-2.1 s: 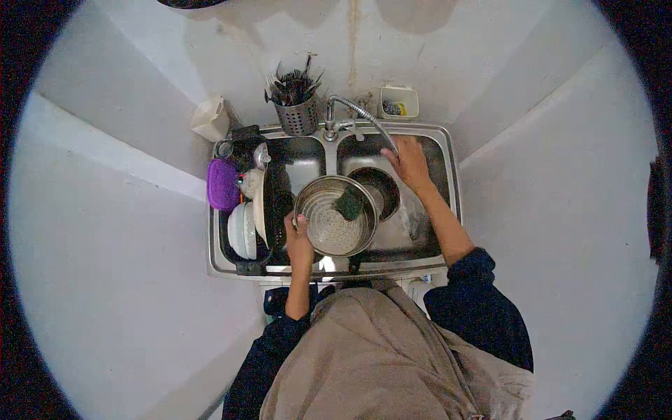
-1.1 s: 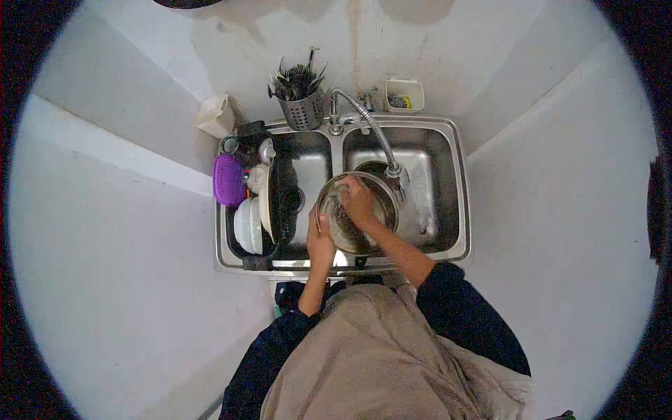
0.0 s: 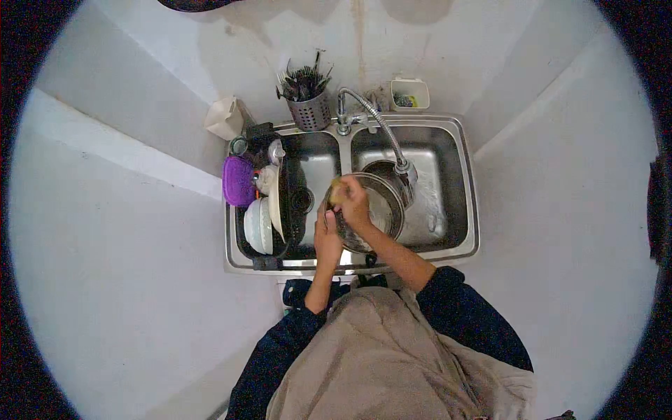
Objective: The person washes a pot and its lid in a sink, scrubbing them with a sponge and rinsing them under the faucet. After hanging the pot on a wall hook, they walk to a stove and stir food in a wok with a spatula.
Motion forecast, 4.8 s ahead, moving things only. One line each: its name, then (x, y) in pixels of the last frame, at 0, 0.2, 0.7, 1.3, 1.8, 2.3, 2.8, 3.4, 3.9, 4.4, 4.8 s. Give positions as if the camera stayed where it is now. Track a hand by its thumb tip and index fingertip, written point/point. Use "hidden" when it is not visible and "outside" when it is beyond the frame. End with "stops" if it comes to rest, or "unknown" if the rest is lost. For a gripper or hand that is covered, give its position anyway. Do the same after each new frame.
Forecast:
round stainless steel pot: (364, 212) (352, 207) (346, 211) (347, 210) (351, 210) (353, 207) (361, 204) (344, 204) (346, 214) (334, 204) (353, 216)
yellow and green sponge: (336, 191) (342, 237) (351, 237) (357, 223) (364, 219) (366, 219) (357, 232) (339, 180) (351, 167) (366, 211) (336, 192)
left hand: (330, 212)/(326, 201) (320, 207)/(314, 194) (313, 209)/(307, 198) (316, 211)/(311, 199) (320, 208)/(313, 198) (323, 207)/(317, 194) (322, 198)/(316, 193) (327, 203)/(330, 214) (313, 215)/(317, 216) (298, 218)/(307, 210) (331, 214)/(335, 207)
right hand: (338, 189)/(336, 186) (339, 239)/(338, 236) (358, 237)/(359, 232) (364, 227)/(362, 225) (357, 219)/(357, 211) (368, 220)/(360, 213) (361, 249)/(363, 237) (348, 191)/(346, 180) (353, 167)/(353, 162) (360, 222)/(360, 209) (340, 204)/(333, 191)

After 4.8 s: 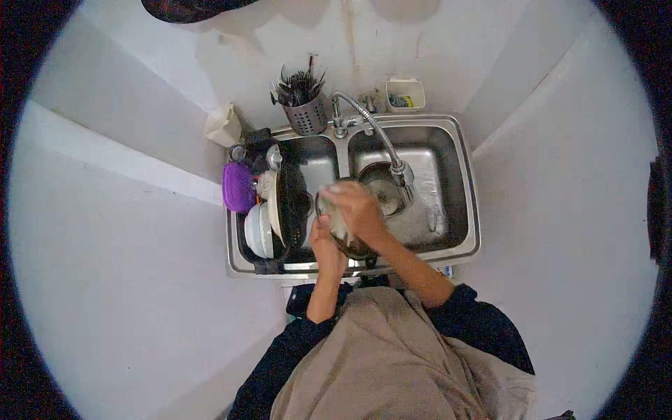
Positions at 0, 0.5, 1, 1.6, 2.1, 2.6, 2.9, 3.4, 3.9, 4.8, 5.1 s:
round stainless steel pot: (348, 218) (349, 217) (393, 202) (425, 205) (425, 210) (441, 200) (414, 206) (421, 213) (425, 202) (412, 197) (423, 206)
yellow and green sponge: (332, 194) (364, 227) (406, 96) (409, 100) stops
left hand: (325, 217)/(330, 210) (313, 218)/(322, 210) (359, 198)/(369, 195) (392, 200)/(401, 198) (386, 203)/(396, 201) (412, 197)/(414, 196) (393, 210)/(383, 201) (387, 209)/(383, 204) (389, 201)/(378, 191) (390, 195)/(380, 188) (395, 194)/(393, 190)
right hand: (333, 206)/(327, 194) (368, 232)/(359, 224) (408, 89)/(411, 85) (403, 185)/(402, 176) (442, 181)/(439, 192) (430, 208)/(434, 194) (422, 220)/(419, 213) (412, 208)/(413, 201) (396, 219)/(391, 206) (402, 228)/(399, 218) (432, 210)/(436, 209)

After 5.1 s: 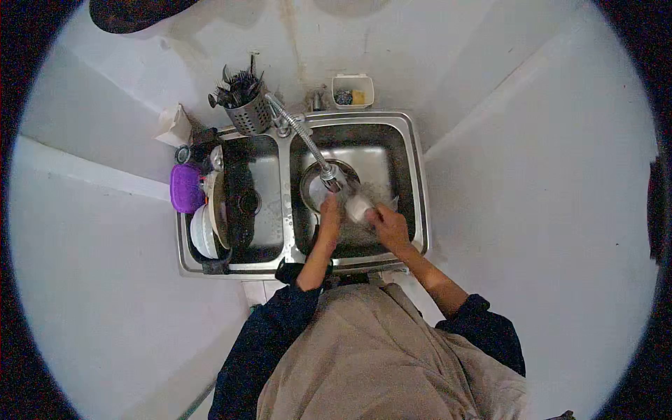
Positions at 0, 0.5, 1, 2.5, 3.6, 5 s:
round stainless steel pot: (362, 210) (372, 191) (362, 193) (342, 208) (359, 209) (437, 185)
left hand: (334, 197)/(334, 191) (354, 214)/(349, 199) (340, 204)/(334, 197) (311, 211)/(301, 207) (323, 208)/(322, 204) (342, 236)/(342, 239)
right hand: (368, 216)/(374, 214) (378, 183)/(378, 180) (346, 215)/(348, 198) (363, 220)/(362, 215) (342, 243)/(346, 238) (480, 185)/(468, 179)

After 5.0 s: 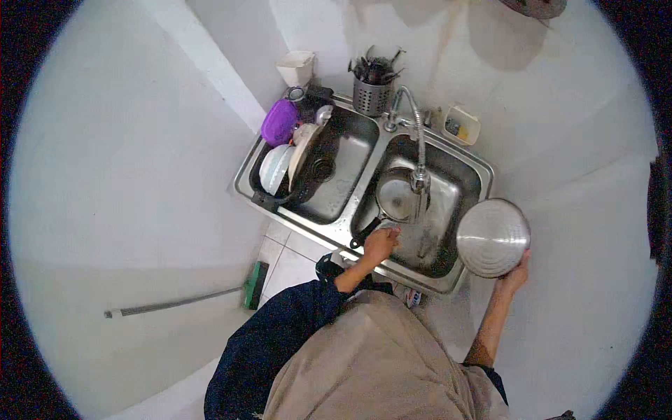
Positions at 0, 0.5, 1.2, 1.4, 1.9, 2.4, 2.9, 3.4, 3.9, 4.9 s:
round stainless steel pot: (492, 237) (329, 145) (269, 161) stops
steel saucepan with black handle: (400, 194) (400, 194) (400, 194) (400, 194) (404, 194) (410, 210) (420, 197) (421, 218) (415, 219) (458, 215)
left hand: (398, 236)/(396, 239) (267, 196)/(273, 194) (253, 182)/(244, 171) (259, 184)/(249, 172) (270, 193)/(259, 182) (344, 216)/(337, 206) (370, 237)/(369, 234) (365, 239)/(365, 235) (364, 234)/(364, 234) (367, 236)/(371, 236)
right hand: (528, 252)/(520, 244) (374, 155)/(360, 149) (276, 169)/(285, 168) (300, 204)/(305, 196) (380, 222)/(379, 229) (404, 257)/(409, 265) (408, 239)/(408, 238) (413, 270)/(422, 264) (413, 259)/(411, 267) (450, 287)/(468, 268)

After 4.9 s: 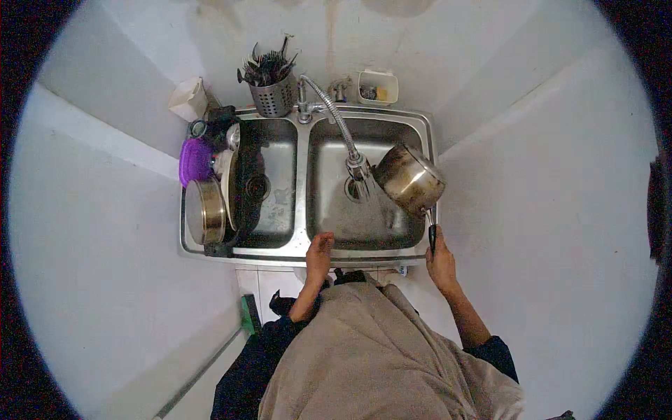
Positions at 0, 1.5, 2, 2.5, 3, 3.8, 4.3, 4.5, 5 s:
steel saucepan with black handle: (408, 180) (282, 244) (271, 191) (285, 177) (291, 191) (292, 219) (288, 233) (284, 224) (295, 229)
steel wool scourer: (369, 91) (369, 91) (369, 91) (370, 89) (372, 86) (304, 203) (304, 216) (292, 241) (302, 233)
left hand: (328, 239)/(332, 237) (315, 284)/(328, 288) (293, 235)/(297, 242) (312, 225)/(314, 234) (314, 238)/(319, 243) (305, 264)/(306, 273) (296, 276)/(296, 283) stops
right hand: (431, 252)/(441, 228) (322, 327)/(320, 316) (372, 86)/(374, 80) (363, 97)/(359, 91) (388, 82)/(380, 79) (326, 203)/(324, 194) (305, 227)/(293, 220) (293, 244)/(286, 235) (308, 240)/(298, 231)

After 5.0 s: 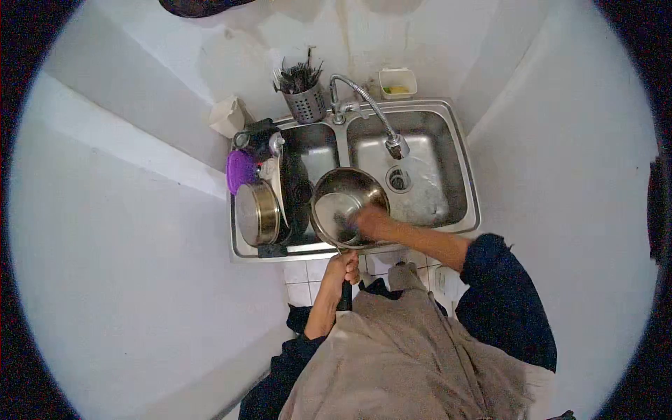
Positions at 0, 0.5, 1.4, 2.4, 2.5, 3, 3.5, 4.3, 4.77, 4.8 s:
steel saucepan with black handle: (350, 208) (349, 214) (359, 216) (350, 210) (350, 213) (359, 213) (366, 214) (356, 213) stops
steel wool scourer: (354, 222) (342, 239) (335, 205) (341, 232) (357, 233) (336, 210) (371, 199) (364, 208) (362, 202) (360, 200)
left hand: (354, 252)/(353, 260) (357, 256)/(356, 263) (366, 263)/(365, 272) (357, 258)/(356, 266) (355, 258)/(354, 265) (365, 258)/(363, 267) (368, 261)/(365, 269) (361, 259)/(359, 267) (359, 255)/(360, 261) (360, 255)/(361, 261)
right hand: (360, 227)/(350, 220) (344, 246)/(337, 239) (330, 238)/(324, 228) (339, 241)/(329, 231) (362, 237)/(355, 231) (331, 215)/(330, 201) (379, 216)/(372, 208) (370, 221)/(353, 211) (362, 219)/(355, 205) (363, 216)/(355, 202)

